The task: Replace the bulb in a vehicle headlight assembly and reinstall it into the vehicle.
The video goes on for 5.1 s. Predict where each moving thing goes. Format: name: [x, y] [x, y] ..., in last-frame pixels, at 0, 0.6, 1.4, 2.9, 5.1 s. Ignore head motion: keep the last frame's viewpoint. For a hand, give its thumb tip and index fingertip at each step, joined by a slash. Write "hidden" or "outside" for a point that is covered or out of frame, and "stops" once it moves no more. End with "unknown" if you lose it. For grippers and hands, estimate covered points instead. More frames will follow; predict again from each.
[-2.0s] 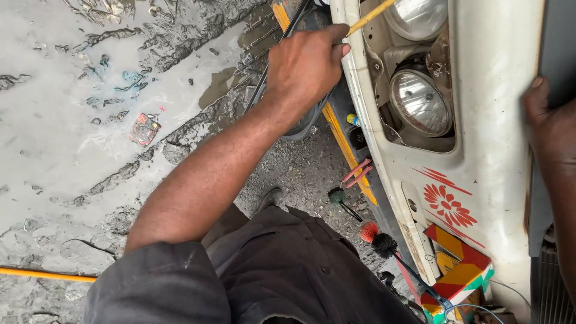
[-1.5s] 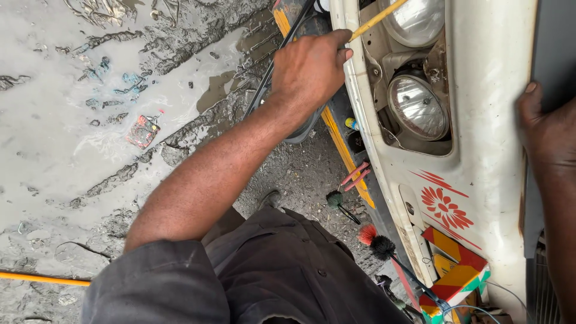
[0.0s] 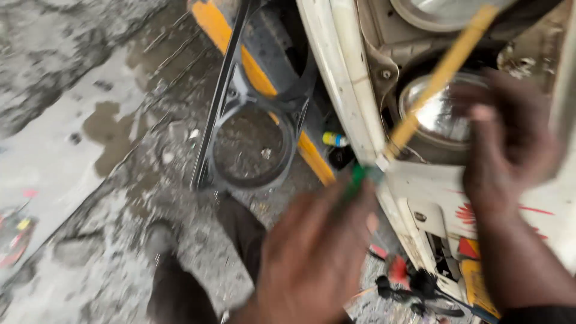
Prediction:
long screwdriver with yellow shaft and green handle: [410, 122] [408, 108] [513, 95] [534, 92] [543, 79]
left hand: [373, 223]/[369, 182] [389, 150]/[369, 157] [468, 163]/[455, 123] [504, 123]/[448, 86] [458, 57]/[388, 55]
right hand: [508, 108]/[525, 82] [497, 37]/[477, 23] [534, 36]/[514, 0] [459, 122]/[452, 135] [477, 74]/[465, 112]

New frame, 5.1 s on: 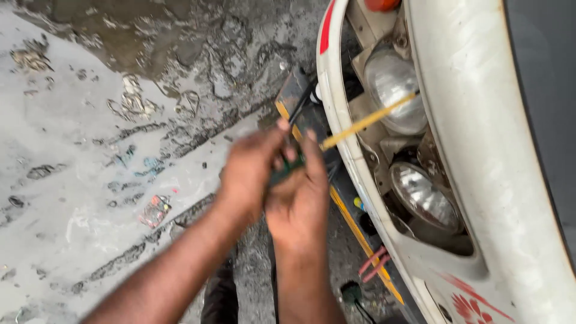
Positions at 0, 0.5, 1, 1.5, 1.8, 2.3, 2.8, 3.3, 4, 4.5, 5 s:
long screwdriver with yellow shaft and green handle: [347, 133] [352, 143] [344, 132] [327, 136] [336, 150] [341, 146] [377, 134] [392, 119] [359, 151] [345, 149] [351, 155]
left hand: [257, 117]/[274, 120] [292, 140]/[291, 151] [295, 146]/[296, 153] [312, 182]/[300, 157] [318, 184]/[318, 165] [322, 180]/[322, 154] [312, 205]/[276, 154] [329, 218]/[288, 155] [328, 221]/[296, 166] [311, 213]/[283, 158] [335, 220]/[301, 161]
right hand: [316, 130]/[300, 143] [318, 132]/[294, 137] [336, 152]/[313, 143] [438, 166]/[451, 153] [567, 174]/outside outside [314, 209]/[316, 195] [329, 206]/[329, 197] [327, 205]/[327, 193] [299, 190]/[303, 178] [309, 188]/[312, 176]

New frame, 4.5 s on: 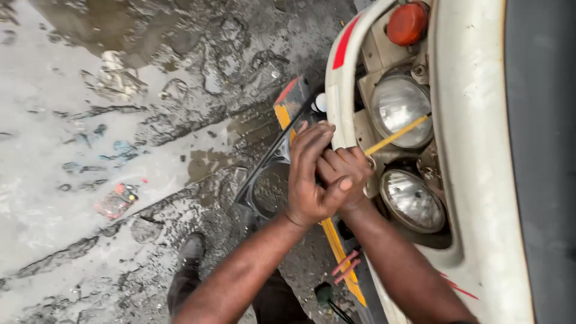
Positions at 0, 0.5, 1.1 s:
long screwdriver with yellow shaft and green handle: [379, 145] [380, 153] [403, 141]
left hand: [352, 192]/[330, 141] [368, 203]/[344, 147] [382, 215]/[361, 157]
right hand: [317, 179]/[323, 168] [325, 179]/[328, 169] [346, 193]/[336, 184]

